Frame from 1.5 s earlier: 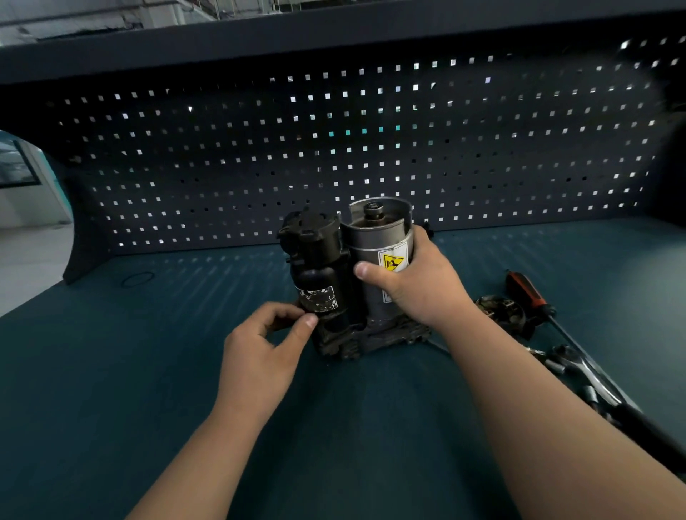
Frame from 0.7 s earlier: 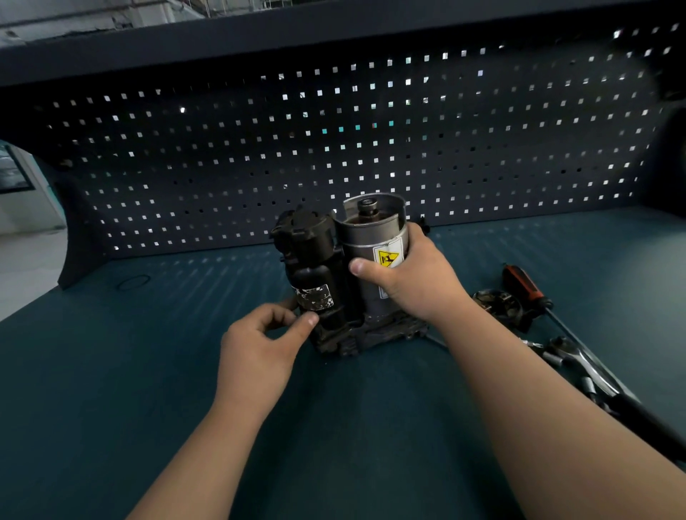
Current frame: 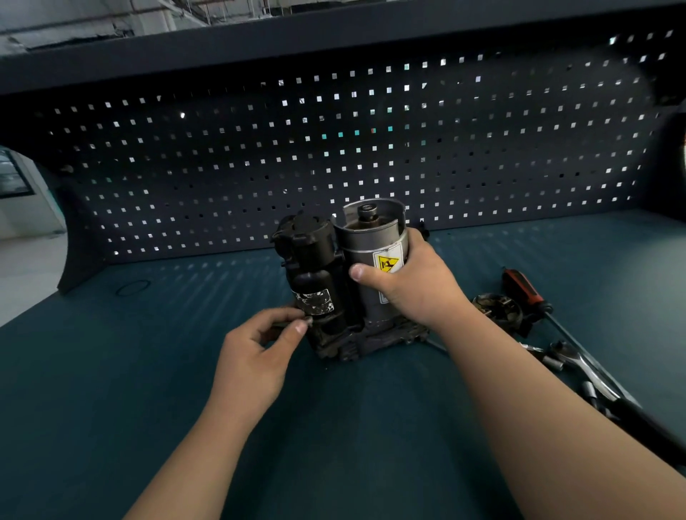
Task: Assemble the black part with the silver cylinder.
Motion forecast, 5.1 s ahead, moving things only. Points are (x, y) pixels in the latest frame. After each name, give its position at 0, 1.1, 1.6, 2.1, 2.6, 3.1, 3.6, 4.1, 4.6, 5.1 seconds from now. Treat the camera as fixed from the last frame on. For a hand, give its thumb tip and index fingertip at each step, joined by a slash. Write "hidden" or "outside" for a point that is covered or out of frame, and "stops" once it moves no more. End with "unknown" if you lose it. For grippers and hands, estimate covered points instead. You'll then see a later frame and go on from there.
black compressor with silver cylinder: (346, 282) (348, 281) (347, 283) (348, 282) (352, 288) (302, 303) (268, 316) (260, 322) (257, 318) (315, 309)
long steel bolt: (435, 344) (435, 344) (435, 344) (435, 344) (435, 344) (435, 344) (435, 344) (435, 344) (374, 385) (460, 350)
left hand: (304, 322)/(307, 314) (317, 320)/(311, 324) (327, 311)/(298, 297) (331, 301)/(309, 266) (355, 363)/(329, 314) (285, 399)/(276, 321) (235, 365)/(203, 316) (215, 357)/(195, 318) (214, 358)/(198, 311) (275, 335)/(260, 281)
right hand: (349, 270)/(378, 246) (350, 271)/(378, 245) (350, 271)/(378, 247) (350, 270)/(378, 245) (356, 264)/(387, 195) (318, 273)/(349, 190) (302, 274)/(321, 238) (371, 333)/(355, 318) (364, 343)/(366, 337) (401, 220)/(364, 226)

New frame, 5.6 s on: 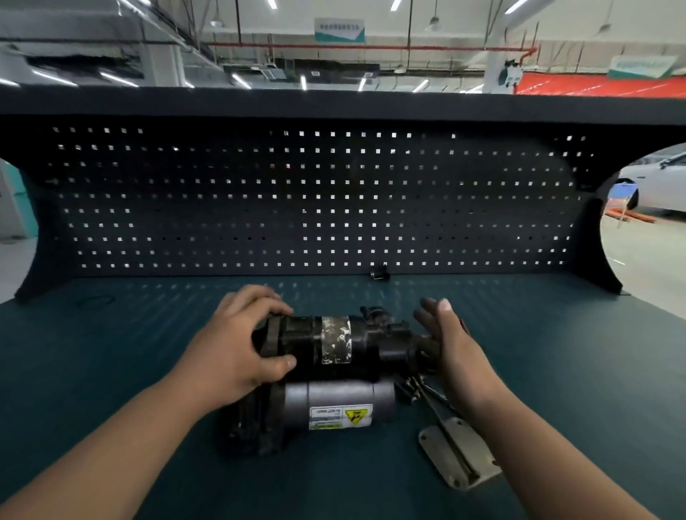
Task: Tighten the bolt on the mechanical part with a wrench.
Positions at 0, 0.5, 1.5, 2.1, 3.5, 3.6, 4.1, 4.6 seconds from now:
black compressor with silver cylinder: (316, 377) (307, 376) stops
ratchet wrench with black handle: (517, 432) (517, 432) (537, 398) (565, 427) (587, 418) (585, 423) (575, 435) (539, 451)
chrome extension bar: (437, 397) (437, 397) (476, 421) (484, 390) (508, 346) (496, 356) (474, 382) (436, 408)
small chrome socket bit: (453, 384) (453, 384) hidden hidden (482, 367) (469, 374) (434, 405) (399, 435)
left hand: (295, 365)/(296, 319) (268, 369)/(241, 304) (467, 404)/(470, 396) (482, 395)/(504, 399) (463, 368)/(471, 367) (470, 376)/(478, 370) (437, 405)/(440, 406) (427, 426)/(398, 441)
right hand: (436, 300)/(408, 297) (516, 348)/(507, 339) (526, 344)/(517, 369) (511, 376)/(513, 410) (546, 339)/(546, 356) (538, 344)/(538, 361) (515, 358)/(499, 373) (475, 373)/(465, 393)

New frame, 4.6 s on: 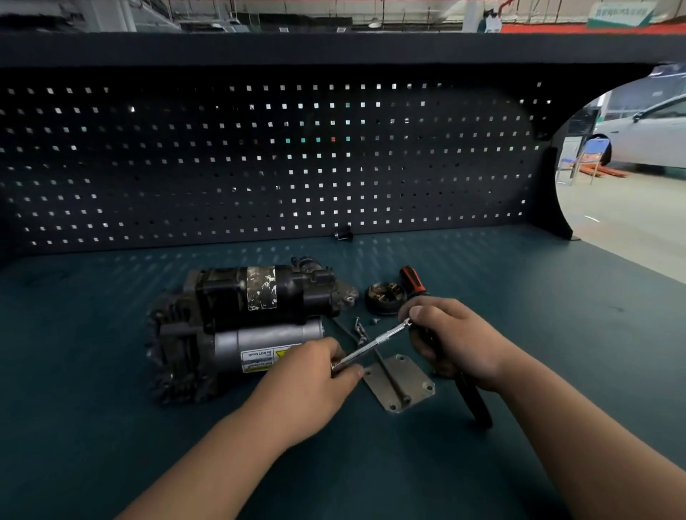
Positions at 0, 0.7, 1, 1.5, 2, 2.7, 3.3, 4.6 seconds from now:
ratchet wrench with black handle: (456, 370) (424, 371) (417, 382) (413, 394) (407, 282) (398, 267) (397, 275) (365, 242)
chrome extension bar: (373, 344) (345, 363) (338, 372) (339, 355) (315, 319) (305, 284) stops
small chrome socket bit: (333, 368) hidden hidden hidden hidden (255, 286) stops
left hand: (363, 360)/(336, 375) (339, 406)/(299, 412) (339, 405)/(298, 419) (325, 370)/(300, 413) (307, 314)/(287, 302) (247, 295)/(242, 259) (249, 290)/(239, 262) (244, 283)/(247, 275)
right hand: (409, 310)/(397, 327) (374, 324)/(374, 342) (358, 335)/(364, 353) (355, 363)/(328, 315) (347, 312)/(345, 316) (340, 281)/(338, 281) (340, 284)/(340, 287) (342, 264)/(344, 281)

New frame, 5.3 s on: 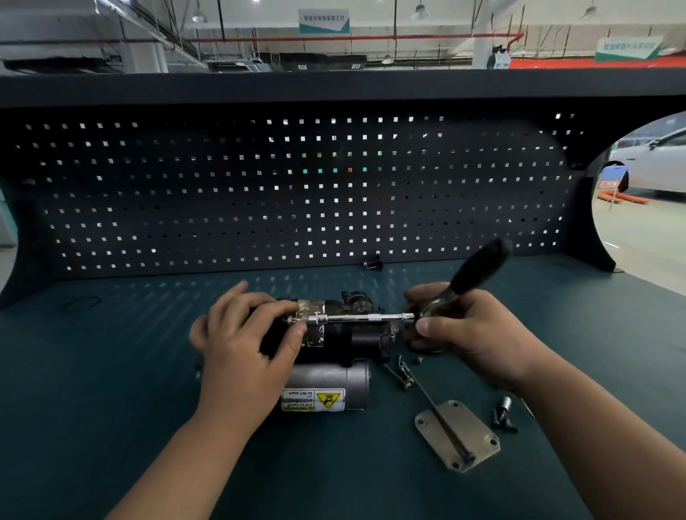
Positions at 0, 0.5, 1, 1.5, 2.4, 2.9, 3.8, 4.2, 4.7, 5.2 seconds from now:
black compressor with silver cylinder: (300, 357) (300, 358) (298, 357) (290, 359) stops
ratchet wrench with black handle: (456, 289) (411, 299) (458, 325) (416, 283) (415, 294) (452, 290) (438, 267) (432, 271) (428, 272) (448, 297)
chrome extension bar: (367, 317) (366, 325) (365, 323) (406, 321) (406, 322) (401, 323) (395, 323) (396, 327) stops
left hand: (299, 323)/(296, 307) (310, 325)/(309, 311) (309, 325)/(307, 313) (402, 318)/(398, 320) (403, 318)/(396, 324) (406, 318)/(399, 312) (389, 324)/(385, 317) (385, 331)/(388, 319) (387, 324)/(383, 315) (388, 328)/(385, 323)
right hand: (415, 327)/(404, 300) (409, 303)/(401, 330) (403, 338)/(406, 320) (412, 288)/(403, 327) (410, 291)/(404, 329) (410, 324)/(402, 315) (409, 307)/(401, 315) (408, 312)/(402, 310) (408, 300)/(409, 324) (404, 329)/(411, 325)

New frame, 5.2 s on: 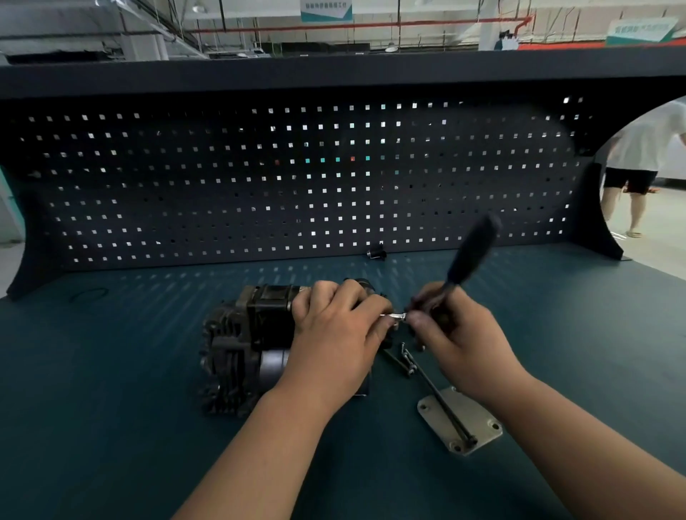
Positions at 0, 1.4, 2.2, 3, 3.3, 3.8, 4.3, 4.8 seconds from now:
ratchet wrench with black handle: (450, 282) (416, 289) (411, 303) (454, 284) (417, 289) (456, 355) (417, 274) (456, 281)
right hand: (405, 315)/(412, 311) (403, 286)/(401, 324) (404, 286)/(398, 320) (411, 296)/(397, 298) (405, 286)/(392, 323) (399, 330)/(410, 296) (416, 281)/(412, 321) (410, 311)/(407, 296)

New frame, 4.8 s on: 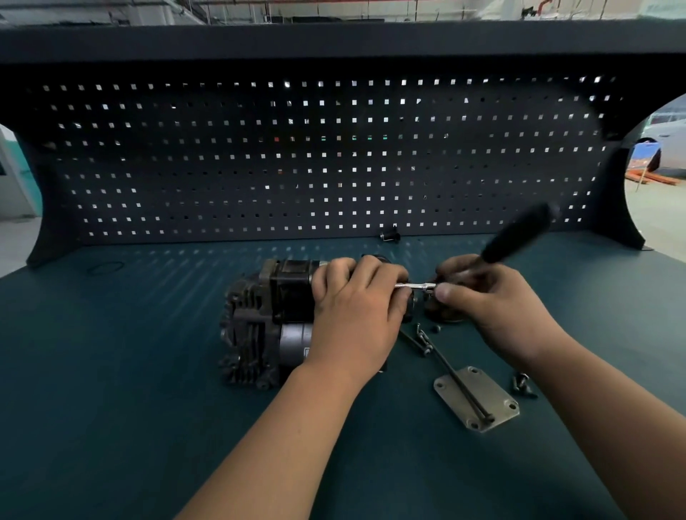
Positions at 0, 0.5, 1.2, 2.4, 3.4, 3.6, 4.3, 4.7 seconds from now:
ratchet wrench with black handle: (485, 259) (459, 231) (443, 252) (483, 274) (438, 262) (441, 254) (446, 239) (480, 266)
right hand: (435, 289)/(432, 274) (434, 276)/(439, 291) (437, 259)/(421, 294) (435, 296)/(425, 272) (430, 258)/(425, 291) (434, 258)/(424, 291) (433, 257)/(426, 277) (434, 290)/(431, 271)

